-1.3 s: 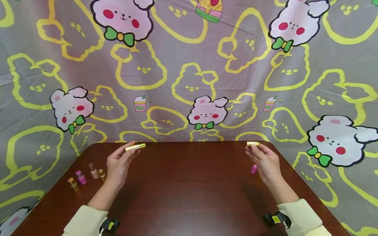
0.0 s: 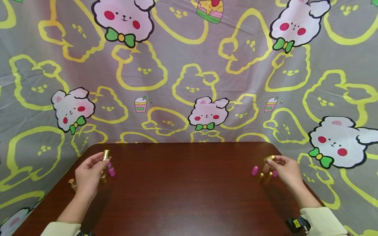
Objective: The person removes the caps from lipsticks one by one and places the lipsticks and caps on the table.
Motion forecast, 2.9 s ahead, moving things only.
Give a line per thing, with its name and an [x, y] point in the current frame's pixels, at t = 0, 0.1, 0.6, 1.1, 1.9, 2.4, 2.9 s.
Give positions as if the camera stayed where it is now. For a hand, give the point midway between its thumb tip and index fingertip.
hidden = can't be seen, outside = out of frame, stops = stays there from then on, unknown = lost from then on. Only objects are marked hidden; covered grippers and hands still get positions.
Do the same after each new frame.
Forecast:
gold lipstick tube: [106, 157] [103, 157] [95, 161] [92, 167] [92, 172] [91, 174] hidden
gold lipstick cap: [269, 159] [270, 159] [272, 166] [273, 172] [270, 181] [270, 181] hidden
left hand: [106, 156] [103, 156] [97, 161] [93, 168] [91, 174] [90, 175] unknown
right hand: [271, 160] [271, 162] [273, 169] [274, 176] [272, 186] [272, 187] unknown

